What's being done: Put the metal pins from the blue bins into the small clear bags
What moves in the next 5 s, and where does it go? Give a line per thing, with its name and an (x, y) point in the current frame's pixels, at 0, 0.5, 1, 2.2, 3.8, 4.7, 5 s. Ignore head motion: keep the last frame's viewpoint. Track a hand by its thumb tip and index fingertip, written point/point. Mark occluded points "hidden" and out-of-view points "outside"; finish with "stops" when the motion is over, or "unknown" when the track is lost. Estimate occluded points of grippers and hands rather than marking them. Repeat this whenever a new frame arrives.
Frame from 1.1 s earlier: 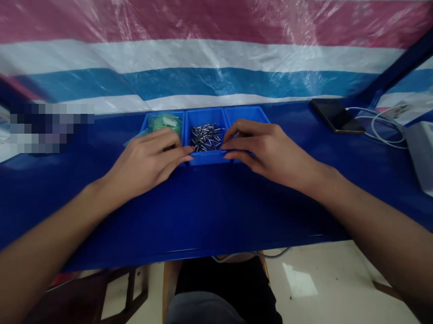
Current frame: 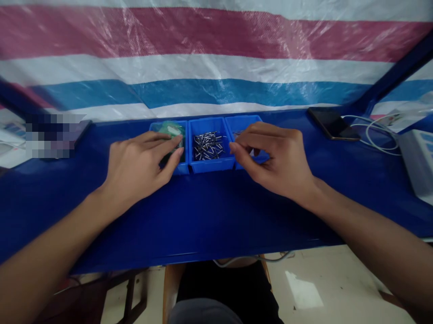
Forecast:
left hand: (179, 146)/(183, 143) (176, 145)/(178, 126) (170, 135)/(174, 123) (193, 165)/(202, 161) (151, 137)/(151, 111) (140, 118)/(141, 116) (180, 151)/(191, 145)
right hand: (231, 143)/(240, 162) (231, 145)/(237, 165) (228, 151)/(233, 170) (229, 157)/(223, 162) (221, 157)/(224, 171) (219, 156)/(221, 169) (222, 158)/(213, 159)

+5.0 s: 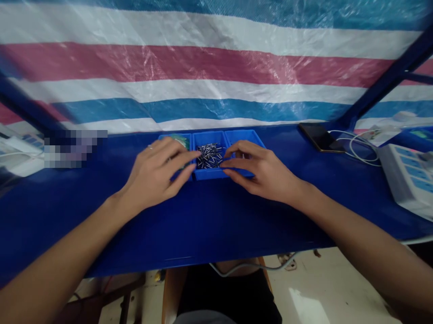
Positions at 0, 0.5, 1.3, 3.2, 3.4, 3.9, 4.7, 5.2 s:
bunch of small green-tinted clear bags: (177, 142) (177, 142) (163, 160) (236, 213) (237, 213) (220, 210) (223, 214) (222, 209)
bunch of small green-tinted clear bags: hidden hidden hidden (172, 155) (162, 137) (179, 220) hidden hidden
left hand: (191, 162)/(199, 157) (150, 122)/(153, 120) (143, 128)/(157, 138) (182, 157)/(179, 154) (177, 136)/(168, 131) (189, 217)/(182, 186) (207, 242)/(225, 211) (189, 242)/(200, 207)
right hand: (226, 168)/(218, 169) (212, 156)/(199, 154) (174, 173)/(167, 163) (234, 215)/(224, 207) (233, 215)/(226, 207) (225, 207)/(207, 211) (259, 231)/(234, 208) (254, 229)/(226, 203)

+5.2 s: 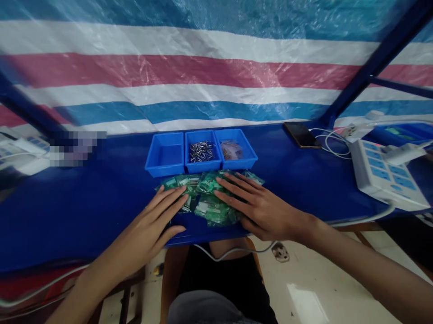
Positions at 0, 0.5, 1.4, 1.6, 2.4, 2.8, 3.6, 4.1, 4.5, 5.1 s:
bunch of small green-tinted clear bags: (210, 198) (208, 199) (202, 199) (201, 200) (202, 203) (199, 202) (204, 196) stops
left hand: (182, 226)/(190, 195) (190, 239)/(200, 218) (175, 236)/(189, 211) (175, 232)/(188, 206) (193, 174)/(195, 160) (186, 231)/(194, 201) (179, 174)/(190, 164) unknown
right hand: (238, 214)/(213, 193) (229, 224)/(217, 214) (243, 203)/(233, 193) (241, 210)/(229, 197) (222, 167)/(211, 161) (217, 224)/(203, 190) (203, 238)/(187, 224) (197, 242)/(188, 228) (192, 216)/(187, 209) (215, 162)/(206, 159)

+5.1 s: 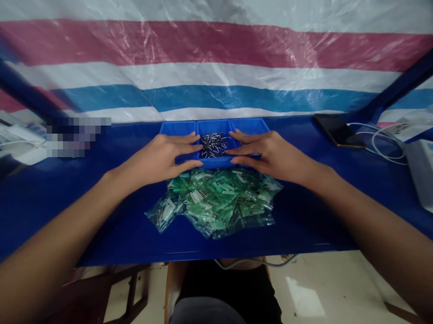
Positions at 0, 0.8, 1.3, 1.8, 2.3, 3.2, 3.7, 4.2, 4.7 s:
left hand: (202, 163)/(206, 150) (202, 164)/(204, 158) (203, 161)/(206, 159) (200, 165)/(206, 152) (197, 163)/(207, 158) (202, 164)/(205, 153) (199, 159)/(203, 155) stops
right hand: (231, 160)/(220, 156) (216, 149)/(209, 156) (229, 142)/(216, 148) (226, 143)/(220, 145) (204, 170)/(206, 161) (211, 143)/(207, 150) (214, 162)/(209, 172) (203, 166)/(202, 168) (209, 159)/(205, 156)

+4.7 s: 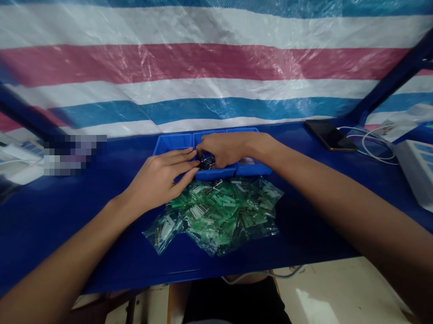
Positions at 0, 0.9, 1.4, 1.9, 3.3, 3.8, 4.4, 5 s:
pinch of metal pins: (206, 161) (216, 149) (214, 187) (214, 187) (214, 187) hidden hidden hidden
pinch of metal pins: hidden hidden hidden (207, 161) (213, 168) (214, 166) (213, 159) (217, 186)
left hand: (197, 169)/(201, 165) (194, 163)/(202, 165) (193, 164)/(199, 168) (203, 174)/(202, 165) (180, 154)/(191, 165) (183, 155)/(186, 170) (193, 162)/(197, 166) (195, 163)/(198, 167)
right hand: (209, 169)/(205, 166) (197, 131)/(231, 151) unknown

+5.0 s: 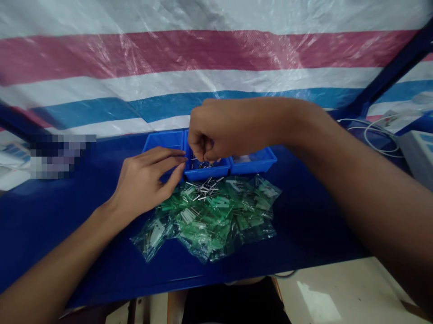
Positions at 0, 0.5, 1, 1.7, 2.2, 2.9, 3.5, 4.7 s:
pinch of metal pins: hidden (199, 161) (207, 152) (198, 177) (201, 179) (204, 185) hidden hidden
right hand: (209, 150)/(214, 164) (210, 162)/(198, 167) (210, 155)/(205, 160) (201, 167)/(211, 180) (203, 165)/(211, 180) (196, 165)/(210, 179) (207, 146)/(200, 158) (206, 161)/(214, 170)

